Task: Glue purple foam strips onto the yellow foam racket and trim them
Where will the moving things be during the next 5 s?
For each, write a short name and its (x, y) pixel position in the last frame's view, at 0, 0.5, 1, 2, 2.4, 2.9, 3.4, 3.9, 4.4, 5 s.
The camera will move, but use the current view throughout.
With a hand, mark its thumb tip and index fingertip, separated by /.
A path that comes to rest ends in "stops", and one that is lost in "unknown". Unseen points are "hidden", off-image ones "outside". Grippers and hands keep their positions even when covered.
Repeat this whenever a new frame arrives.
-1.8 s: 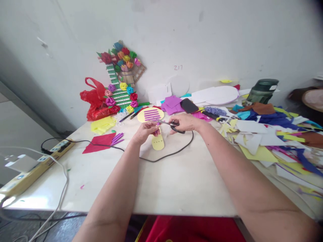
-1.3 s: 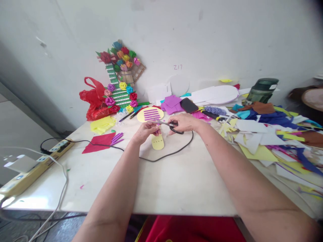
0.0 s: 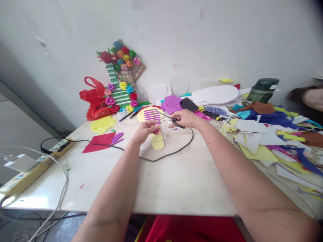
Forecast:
black-handled scissors: (173, 120) (175, 111) (172, 117) (171, 117) (171, 117) (171, 118) (171, 117) (169, 123) (168, 125) (168, 126)
purple foam strip: (156, 124) (145, 123) (143, 132) (143, 132) (143, 132) (143, 132) (147, 124) (151, 122) (152, 123) (154, 125)
purple foam strip: (118, 138) (118, 138) (118, 138) (130, 129) (136, 125) (140, 135) (140, 135) (140, 135) hidden hidden
left hand: (160, 126)/(160, 125) (148, 123)/(145, 125) (142, 127)/(140, 128) (127, 128)/(125, 125) (139, 124)/(137, 123) (144, 128)/(141, 130) (148, 125)/(145, 127) (152, 124)/(153, 121) (153, 124)/(152, 121) (155, 125)/(155, 124)
right hand: (169, 127)/(171, 122) (172, 119)/(177, 116) (168, 123)/(173, 118) (167, 120)/(171, 117) (166, 122)/(170, 118) (166, 122)/(170, 118) (166, 122)/(170, 118) (164, 129)/(167, 126) (164, 132)/(167, 129) (162, 132)/(166, 131)

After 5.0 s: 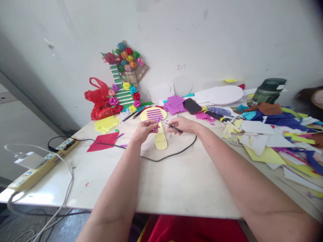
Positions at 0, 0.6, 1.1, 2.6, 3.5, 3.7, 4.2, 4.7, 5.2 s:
left hand: (158, 125)/(158, 124) (159, 126)/(160, 124) (159, 126)/(159, 125) (162, 126)/(161, 123) (157, 121)/(154, 120) (152, 119)/(150, 118) (149, 119)/(147, 119) (152, 119)/(151, 119) (155, 121)/(154, 122)
right hand: (165, 133)/(169, 131) (165, 133)/(168, 131) (165, 132)/(167, 132) (168, 127)/(173, 125) (166, 126)/(166, 122) (163, 128)/(164, 125) (163, 131)/(165, 126) (162, 131)/(167, 129) (163, 133)/(167, 130)

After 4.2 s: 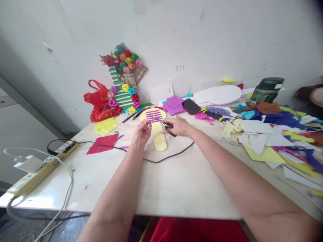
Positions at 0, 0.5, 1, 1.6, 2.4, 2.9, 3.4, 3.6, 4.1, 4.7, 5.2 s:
black-handled scissors: (167, 127) (166, 127) (167, 127) (168, 129) (168, 128) (168, 128) (168, 128) (168, 128) (173, 124) (188, 124) (188, 125)
purple foam strip: (152, 121) (154, 120) (153, 124) (153, 127) (153, 126) (154, 126) (154, 127) (154, 126) (154, 124) (149, 126) (145, 133)
left hand: (148, 120)/(146, 120) (151, 120)/(150, 120) (154, 122)/(154, 123) (155, 123)/(155, 124) (155, 124)/(155, 124) (156, 124)/(155, 126) (156, 125)/(155, 126) (156, 124)/(155, 126) (155, 125)/(156, 124) (150, 126)/(148, 127) (146, 131)/(144, 131)
right hand: (162, 132)/(164, 127) (161, 132)/(166, 130) (162, 134)/(166, 131) (162, 133)/(164, 133) (163, 133)/(163, 131) (163, 133)/(163, 131) (163, 134)/(163, 132) (163, 134)/(163, 132) (167, 130)/(170, 129) (178, 128)/(186, 129) (176, 128)/(184, 130)

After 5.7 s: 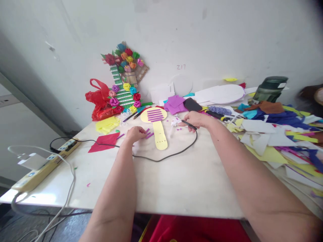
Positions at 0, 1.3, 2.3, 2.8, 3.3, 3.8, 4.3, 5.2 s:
black-handled scissors: (187, 123) (175, 122) (170, 127) (170, 127) (169, 127) (170, 127) (170, 125) (186, 122)
purple foam strip: (147, 134) (153, 122) (157, 123) (157, 124) (157, 125) (157, 125) (157, 124) (158, 122)
left hand: (146, 135)/(146, 134) (153, 124)/(154, 122) (158, 123)/(157, 124) stops
right hand: (175, 126)/(185, 127) (168, 127)/(170, 126) (165, 133)/(169, 130) (166, 133)/(168, 130) (165, 133)/(169, 130) (165, 133)/(171, 131) (165, 132)/(171, 130) (178, 125)/(181, 126)

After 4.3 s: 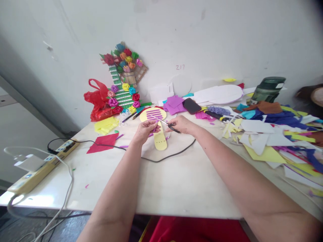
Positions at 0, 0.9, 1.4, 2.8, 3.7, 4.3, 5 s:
black-handled scissors: (170, 126) (185, 122) (176, 123) (166, 127) stops
left hand: (158, 124)/(158, 124) (159, 125)/(158, 123) (159, 126)/(158, 125) (150, 119)/(148, 118) (159, 126)/(157, 124) (160, 126)/(158, 124) (159, 126)/(158, 126)
right hand: (165, 132)/(171, 130) (177, 125)/(181, 126) (171, 129)/(174, 128) (160, 133)/(167, 132) (165, 133)/(168, 129) (166, 134)/(166, 126) (165, 135)/(168, 129)

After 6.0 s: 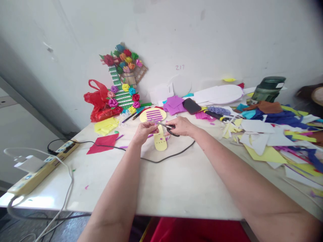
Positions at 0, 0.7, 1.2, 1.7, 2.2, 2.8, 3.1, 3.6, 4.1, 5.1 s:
black-handled scissors: (168, 128) (174, 119) (171, 126) stops
right hand: (165, 134)/(169, 131) (171, 127)/(172, 122) (168, 134)/(167, 124) stops

